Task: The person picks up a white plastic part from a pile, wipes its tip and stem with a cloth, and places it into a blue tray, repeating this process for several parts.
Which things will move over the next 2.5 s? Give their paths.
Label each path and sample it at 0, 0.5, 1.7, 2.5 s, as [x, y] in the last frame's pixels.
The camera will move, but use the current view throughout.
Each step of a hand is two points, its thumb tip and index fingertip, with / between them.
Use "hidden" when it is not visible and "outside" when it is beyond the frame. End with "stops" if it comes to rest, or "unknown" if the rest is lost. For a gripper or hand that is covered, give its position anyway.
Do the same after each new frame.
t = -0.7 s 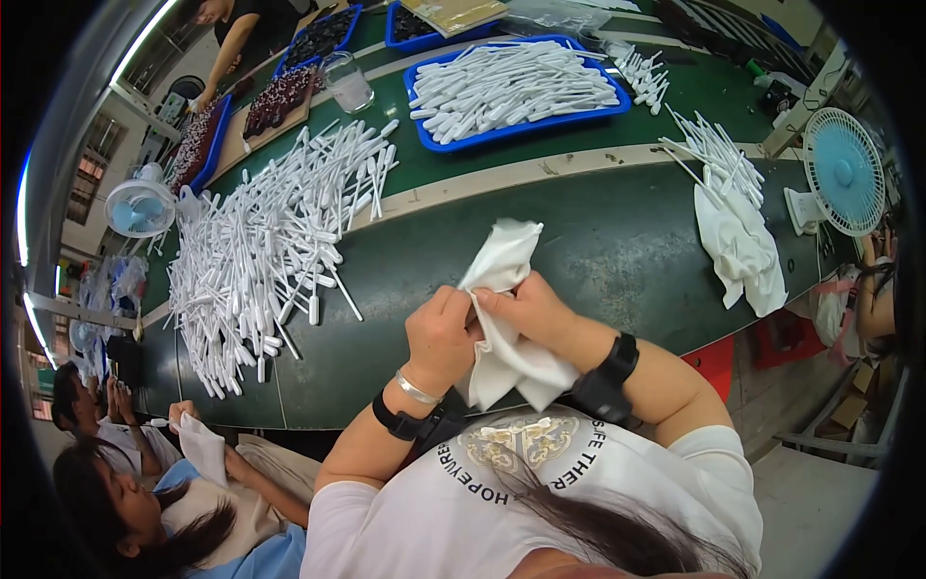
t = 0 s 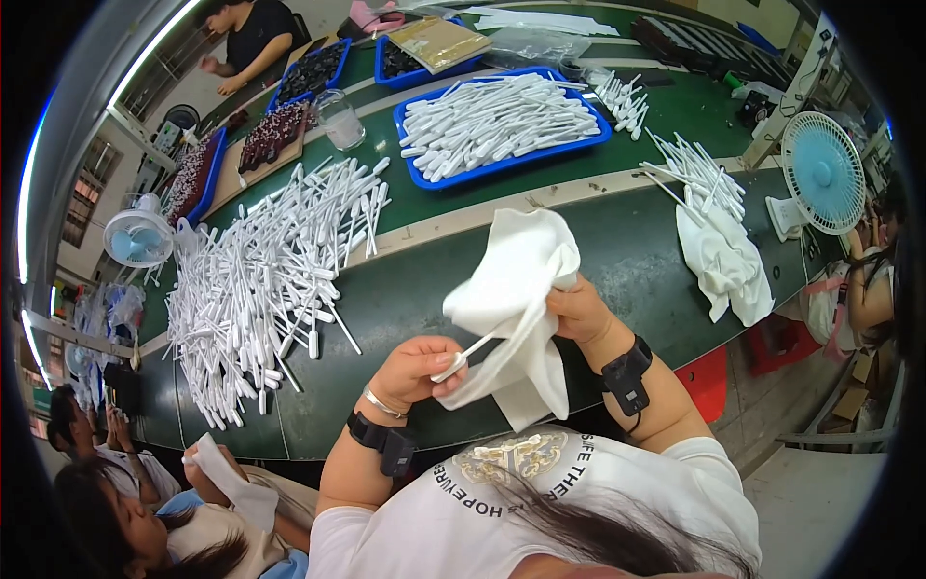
white wiping cloth: [521, 301] [488, 326] [494, 366] [501, 355]
white plastic stem part: [469, 352] [461, 334] [436, 332] [434, 328]
left hand: [447, 358]/[455, 370] [470, 328]/[482, 331] [411, 314]/[419, 324] [394, 322]/[404, 319]
right hand: [539, 283]/[519, 260] [479, 329]/[465, 309] [471, 352]/[465, 349] [489, 323]/[472, 327]

